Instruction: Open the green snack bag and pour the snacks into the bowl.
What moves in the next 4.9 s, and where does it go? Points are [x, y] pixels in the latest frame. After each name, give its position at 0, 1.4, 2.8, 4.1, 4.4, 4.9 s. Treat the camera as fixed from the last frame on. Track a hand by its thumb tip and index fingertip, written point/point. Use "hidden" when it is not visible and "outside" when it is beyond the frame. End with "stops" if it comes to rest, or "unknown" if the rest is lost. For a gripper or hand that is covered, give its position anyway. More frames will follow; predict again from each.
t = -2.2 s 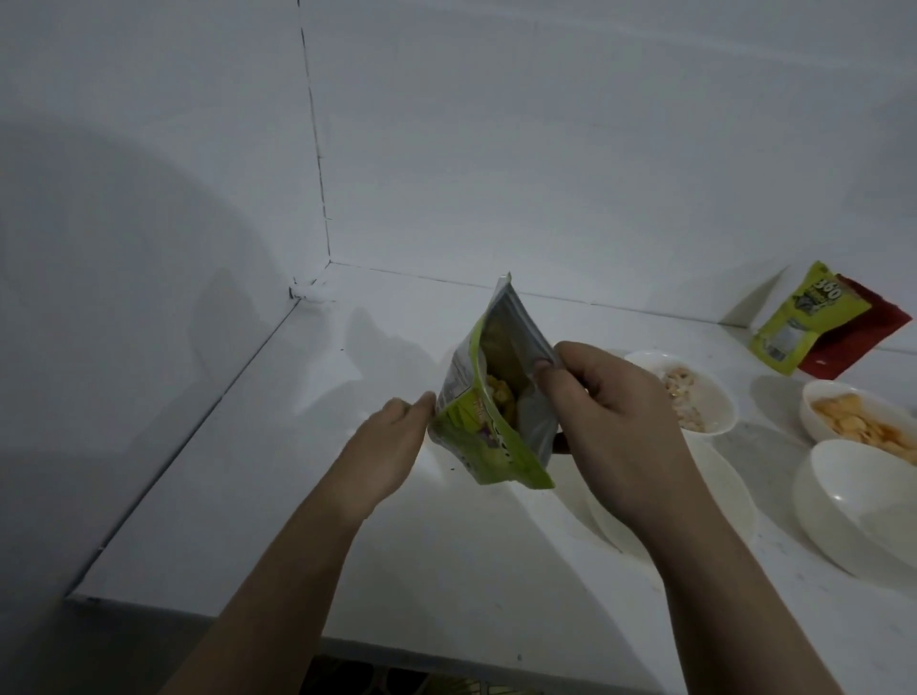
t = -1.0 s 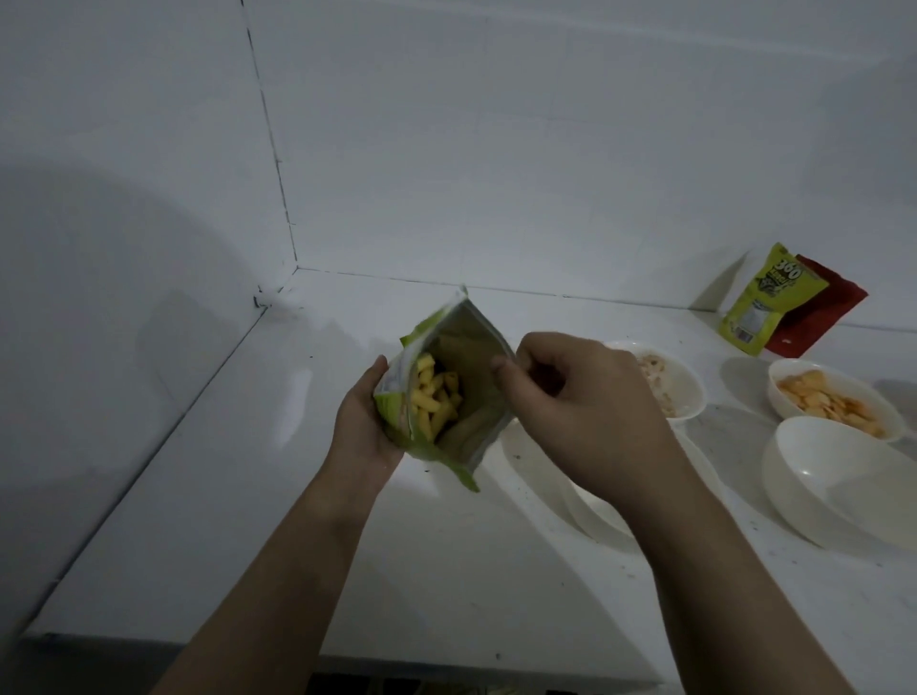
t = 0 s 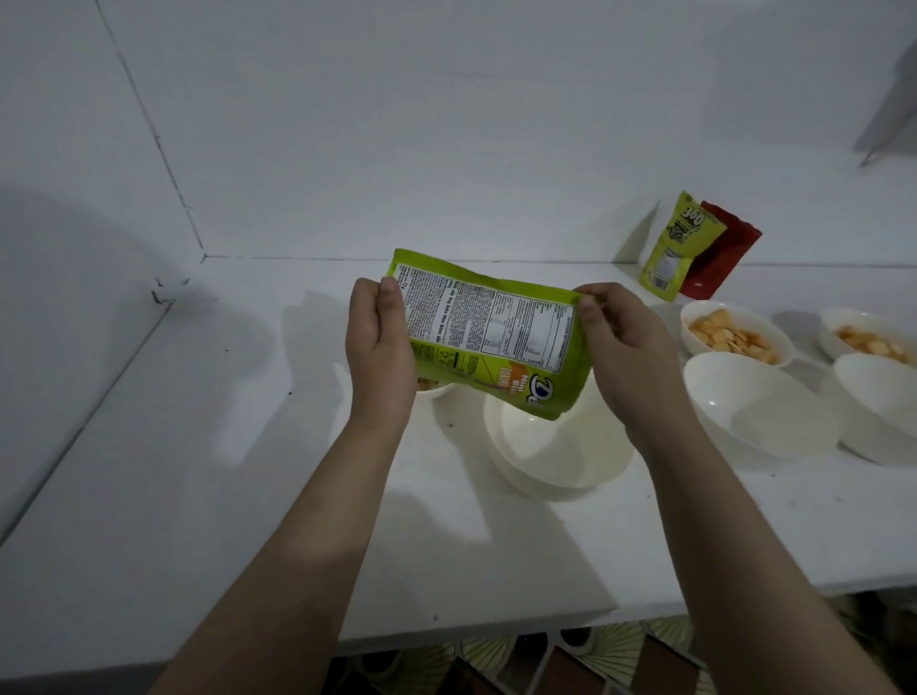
green Deka snack bag: [484, 334] [486, 344] [499, 354] [568, 334] [578, 340] [591, 350]
left hand: [387, 281]/[396, 318] [394, 295]/[402, 333] [418, 308]/[419, 350] [543, 339]/[537, 312] [566, 322]/[548, 295] [558, 317]/[560, 300]
right hand: [590, 296]/[567, 300] [584, 326]/[570, 322] [593, 339]/[581, 339] [655, 333]/[640, 296] [667, 329]/[626, 307] [659, 321]/[636, 298]

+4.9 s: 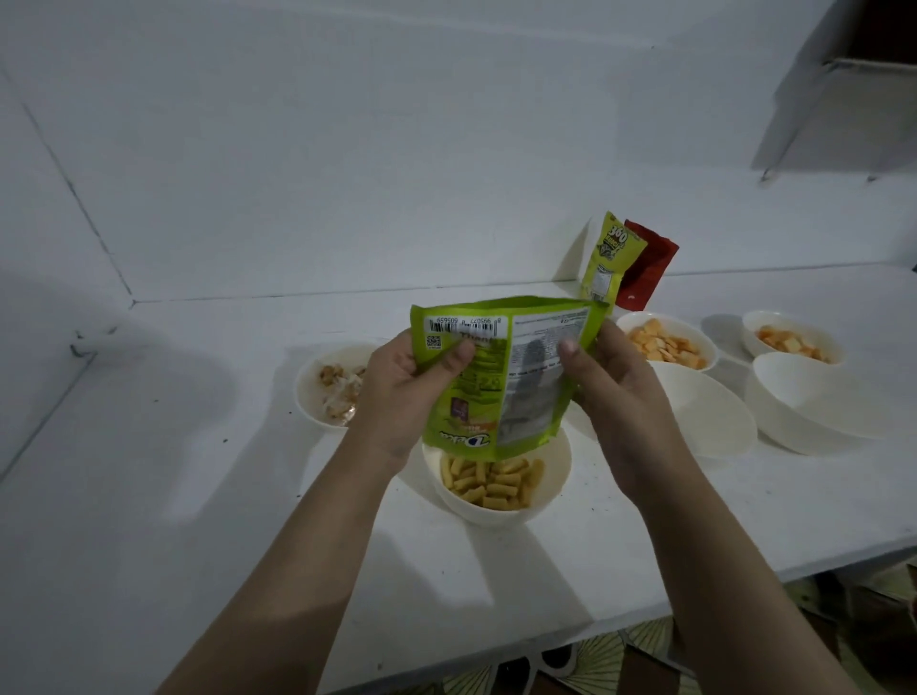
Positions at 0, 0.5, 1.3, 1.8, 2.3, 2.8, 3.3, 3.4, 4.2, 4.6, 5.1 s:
green Deka snack bag: [504, 375] [490, 378] [521, 348] [500, 374] [417, 324] [567, 319] outside outside outside outside outside
left hand: [469, 346]/[473, 329] [450, 327]/[455, 319] [451, 392]/[456, 370] [463, 330]/[468, 312] [349, 313]/[361, 300] [471, 335]/[474, 327] outside outside outside outside outside
right hand: [560, 344]/[542, 322] [526, 343]/[520, 324] [544, 314]/[548, 294] [521, 339]/[520, 311] [490, 382]/[489, 382] [632, 384]/[625, 384] outside outside outside outside outside

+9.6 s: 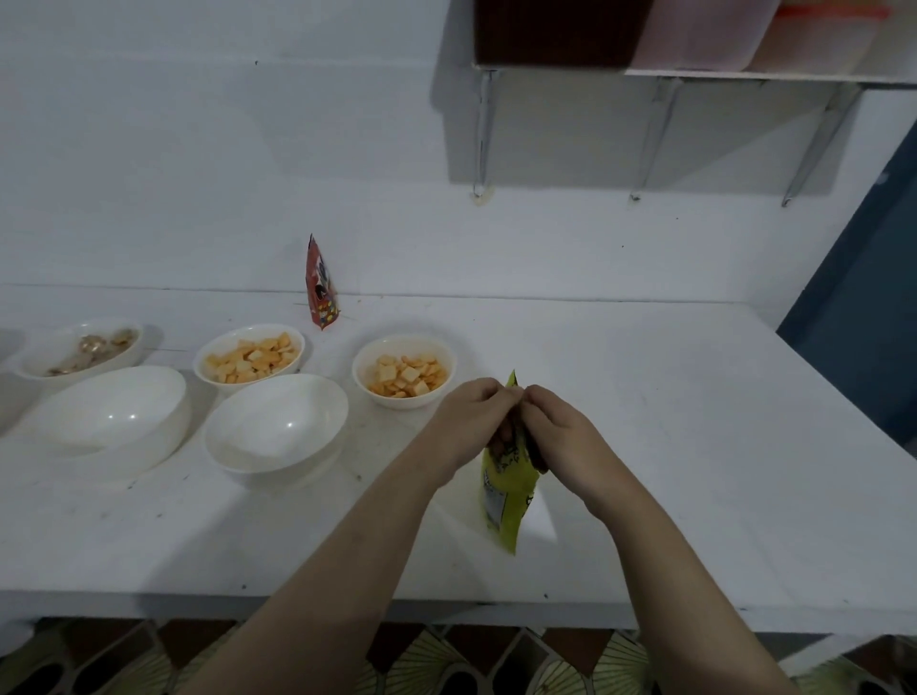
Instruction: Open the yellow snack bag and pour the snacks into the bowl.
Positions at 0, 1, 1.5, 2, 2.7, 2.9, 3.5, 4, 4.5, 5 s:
yellow 360 snack bag: [512, 466] [515, 445] [526, 433] [521, 441] [536, 419] [546, 416] [462, 339] [131, 309] outside outside
left hand: [520, 386]/[512, 417] [496, 397]/[492, 413] [482, 368]/[468, 387] [520, 371]/[502, 398] [520, 404]/[507, 388] [531, 411]/[521, 385] [399, 320]/[449, 331] [99, 287]/[146, 295] outside/[11, 320] outside
right hand: [522, 403]/[515, 427] [523, 405]/[537, 431] [549, 394]/[560, 418] [535, 409]/[555, 416] [571, 378]/[575, 404] [590, 373]/[590, 398] [510, 283]/[520, 325] [98, 317]/[131, 340] outside [26, 310]/[24, 309]

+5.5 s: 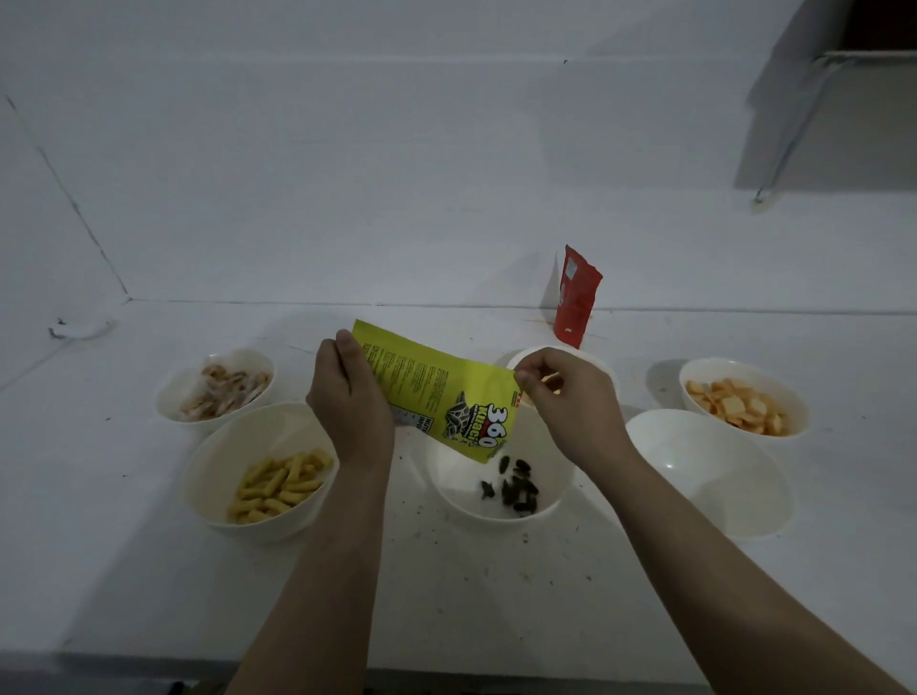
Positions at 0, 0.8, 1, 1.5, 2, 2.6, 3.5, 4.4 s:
dark sunflower seeds: [513, 486] [505, 485] [506, 486] [502, 486] stops
left hand: [341, 337]/[362, 372] [355, 322]/[364, 367] [348, 326]/[359, 372] [336, 336]/[351, 381] [334, 338]/[351, 382] [333, 335]/[347, 379] [330, 330]/[348, 373] [345, 322]/[358, 366]

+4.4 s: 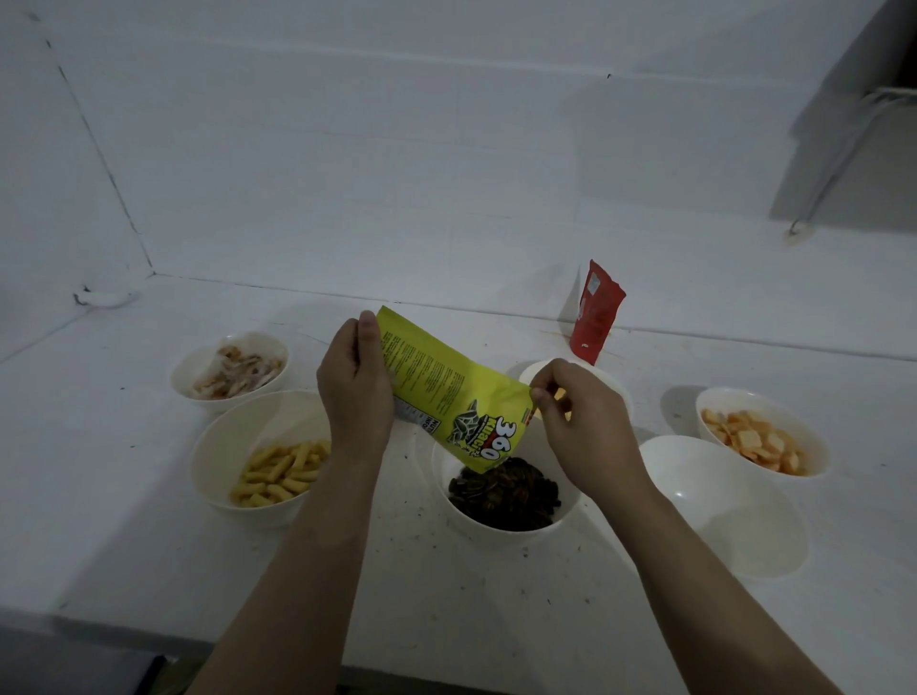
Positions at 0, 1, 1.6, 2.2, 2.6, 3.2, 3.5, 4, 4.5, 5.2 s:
yellow 360 snack bag: [451, 391] [453, 399] [448, 397] [459, 388] [460, 407] [507, 390] [533, 404] [525, 401] [530, 401] [538, 377]
left hand: [367, 316]/[376, 362] [373, 317]/[378, 366] [363, 319]/[371, 367] [370, 315]/[376, 364] [389, 318]/[386, 368] [485, 346]/[486, 343] [514, 351]/[515, 349] [516, 356]/[510, 351] [502, 367]/[509, 353] [487, 427]/[496, 403]
right hand: [538, 389]/[536, 399] [542, 399]/[535, 406] [535, 392]/[532, 403] [547, 386]/[543, 392] [509, 395]/[500, 386] [563, 408]/[554, 396] [598, 336]/[582, 315] [554, 369]/[555, 341] [557, 356]/[556, 355] [577, 333]/[573, 333]

